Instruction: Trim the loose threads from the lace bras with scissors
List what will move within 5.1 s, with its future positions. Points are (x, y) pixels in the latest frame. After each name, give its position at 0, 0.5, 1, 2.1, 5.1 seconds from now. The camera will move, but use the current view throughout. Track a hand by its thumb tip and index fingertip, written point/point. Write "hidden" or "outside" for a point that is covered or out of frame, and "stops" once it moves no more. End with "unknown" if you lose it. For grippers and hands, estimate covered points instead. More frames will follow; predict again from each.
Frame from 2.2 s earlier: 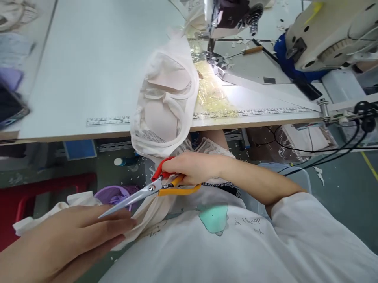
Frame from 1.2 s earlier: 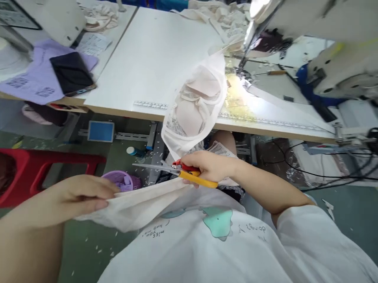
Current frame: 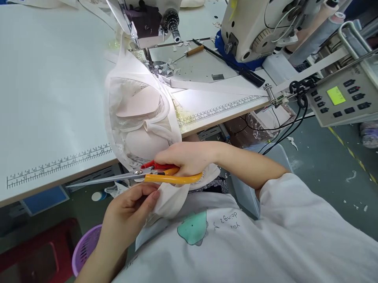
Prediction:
scissors with red and yellow handles: (145, 175) (132, 198) (190, 200) (190, 186) (187, 178)
pale pink lace bra: (165, 203) (163, 212) (160, 215) (160, 215) (125, 266)
left hand: (160, 192)/(160, 197) (155, 197)/(157, 197) (145, 200)/(153, 197) (156, 204)/(161, 215) (132, 219)/(121, 199)
right hand: (166, 181)/(172, 170) (162, 191)/(164, 184) (196, 231)/(204, 200) (181, 211)/(195, 194) (170, 200)/(172, 190)

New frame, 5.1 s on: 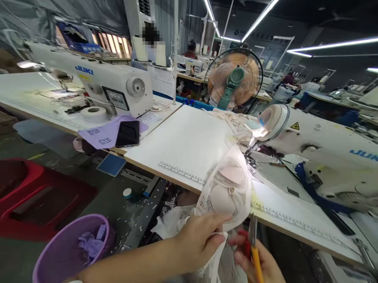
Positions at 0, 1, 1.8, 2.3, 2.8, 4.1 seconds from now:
scissors with red and yellow handles: (253, 248) (258, 234) (238, 261) (239, 261) (253, 255) (264, 253)
pale pink lace bra: (207, 263) (221, 260) (217, 258) (217, 258) (215, 253) (210, 242)
left hand: (220, 235)/(231, 217) (239, 239)/(234, 248) (229, 232)/(218, 238) (231, 233)/(219, 239) (222, 224)/(212, 231) (209, 205)/(203, 201)
right hand: (231, 252)/(229, 246) (240, 236)/(243, 233) outside/(241, 273) outside/(238, 277) (239, 264)/(242, 264) (259, 255)/(266, 262)

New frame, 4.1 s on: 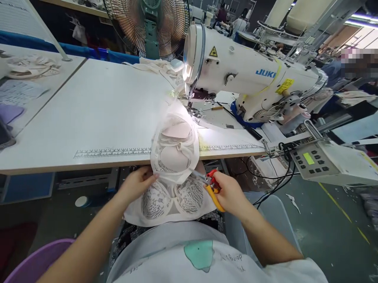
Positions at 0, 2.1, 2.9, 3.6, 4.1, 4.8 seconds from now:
scissors with red and yellow handles: (210, 184) (148, 241) (167, 186) (165, 175) (166, 178) (189, 208)
pale pink lace bra: (172, 201) (205, 195) stops
pale pink lace bra: (175, 145) (120, 216) (163, 210) (171, 204) (175, 205) (171, 205)
left hand: (158, 174)/(155, 173) (144, 230)/(156, 207) (156, 202)/(161, 196) (175, 193)/(170, 193) (179, 191)/(173, 190) (171, 194)/(168, 203)
right hand: (207, 188)/(211, 189) (152, 243)/(156, 234) (177, 192)/(184, 186) (177, 183)/(185, 176) (177, 186)/(185, 179) (187, 232)/(198, 217)

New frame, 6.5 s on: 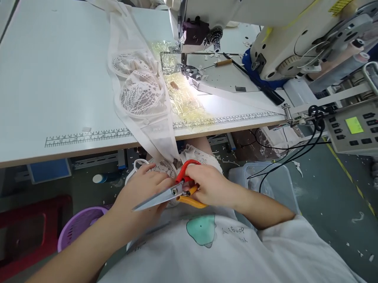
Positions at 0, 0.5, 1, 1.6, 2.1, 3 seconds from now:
scissors with red and yellow handles: (177, 191) (190, 182) (213, 181) (216, 162) (211, 184) (209, 186)
pale pink lace bra: (157, 193) (159, 193) (175, 190) (191, 187) (185, 190) (182, 193)
left hand: (167, 190)/(173, 193) (126, 189)/(143, 183) (164, 180)/(170, 159) (193, 175)/(194, 180) (192, 173)/(185, 183) (189, 173)/(179, 179)
right hand: (189, 189)/(186, 183) (194, 190)/(192, 184) (199, 189)/(205, 182) (191, 173)/(204, 165) (215, 208)/(213, 189) (198, 199)/(214, 189)

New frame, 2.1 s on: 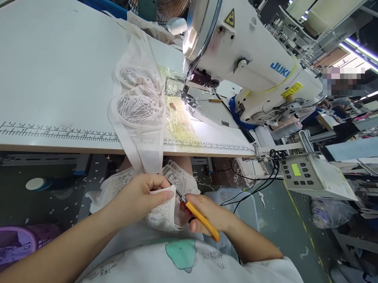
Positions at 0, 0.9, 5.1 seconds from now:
scissors with red and yellow handles: (190, 207) (187, 208) (152, 179)
pale pink lace bra: (164, 211) (160, 213) (165, 175)
pale pink lace bra: (139, 94) (139, 94) (87, 235)
right hand: (192, 233)/(191, 213) (174, 222)/(191, 213) (169, 185)/(170, 183)

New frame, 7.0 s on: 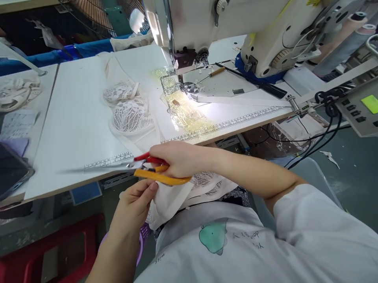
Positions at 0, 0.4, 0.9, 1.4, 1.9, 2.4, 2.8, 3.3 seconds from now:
scissors with red and yellow handles: (136, 166) (190, 190) (177, 192) (182, 186) (179, 189) (187, 195) stops
left hand: (160, 184)/(159, 184) (152, 185)/(155, 190) (151, 187)/(154, 192) (150, 189)/(155, 190) (151, 192)/(149, 192) (153, 191)/(150, 192) stops
right hand: (158, 176)/(164, 167) (192, 209)/(203, 197) (172, 219)/(189, 198) (174, 206)/(190, 194) (177, 222)/(190, 191) (187, 214)/(196, 194) (182, 227)/(196, 197) (180, 220)/(195, 199)

